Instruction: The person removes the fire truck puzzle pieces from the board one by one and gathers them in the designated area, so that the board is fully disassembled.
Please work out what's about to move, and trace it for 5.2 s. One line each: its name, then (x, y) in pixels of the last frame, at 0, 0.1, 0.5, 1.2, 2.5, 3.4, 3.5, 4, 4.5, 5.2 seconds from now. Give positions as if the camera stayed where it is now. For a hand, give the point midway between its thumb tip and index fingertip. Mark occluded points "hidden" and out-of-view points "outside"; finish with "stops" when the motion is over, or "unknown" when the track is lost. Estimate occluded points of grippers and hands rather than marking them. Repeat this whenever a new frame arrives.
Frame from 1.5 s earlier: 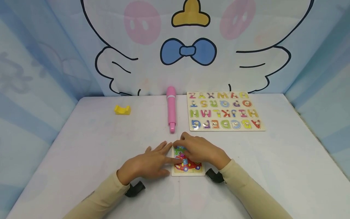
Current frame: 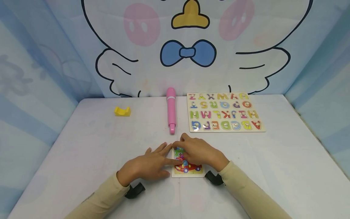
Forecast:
green treetop corner puzzle piece: (178, 151) (178, 151) (178, 151) (178, 151) (178, 151) (179, 150) (179, 150) (179, 150) (194, 140) (209, 144)
right hand: (179, 150) (178, 150) (178, 150) (179, 150) (178, 150) (180, 150) (180, 149) (180, 149) (195, 140) (209, 142)

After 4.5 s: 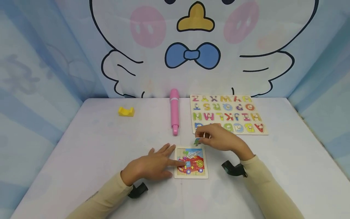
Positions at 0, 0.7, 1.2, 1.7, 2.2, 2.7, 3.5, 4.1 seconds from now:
green treetop corner puzzle piece: (197, 142) (211, 145) stops
right hand: (198, 141) (212, 144) (212, 144) (211, 144) (211, 144) (190, 151) stops

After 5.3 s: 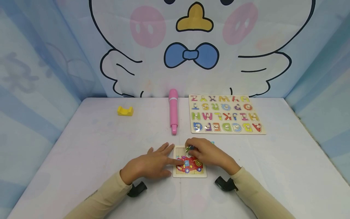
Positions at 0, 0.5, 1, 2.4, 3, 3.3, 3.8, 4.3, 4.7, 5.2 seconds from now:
tree and ladder puzzle piece: (189, 148) (188, 148) (193, 143) (220, 144) (220, 145) (220, 144) (221, 144) stops
right hand: (187, 151) (188, 149) (195, 142) (222, 142) (221, 143) (221, 143) (203, 145) (195, 153) stops

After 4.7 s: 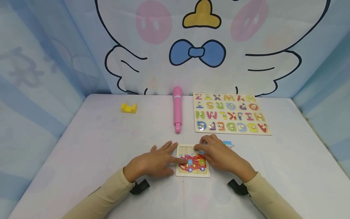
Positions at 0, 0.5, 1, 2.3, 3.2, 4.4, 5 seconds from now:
blue ladder corner puzzle piece: (201, 152) (201, 152) (201, 151) (202, 149) (218, 143) (241, 145) (239, 145)
right hand: (199, 152) (198, 152) (198, 152) (200, 151) (217, 144) (242, 144) (239, 143)

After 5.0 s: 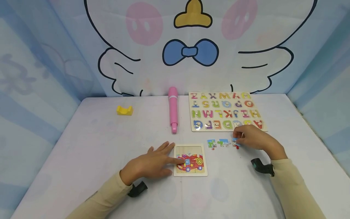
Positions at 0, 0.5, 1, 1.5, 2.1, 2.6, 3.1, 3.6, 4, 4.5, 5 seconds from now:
right hand: (235, 141) (235, 141) (233, 140) (193, 148) (181, 159) (183, 157) (181, 158) (180, 158) (181, 156) (181, 154) (183, 150)

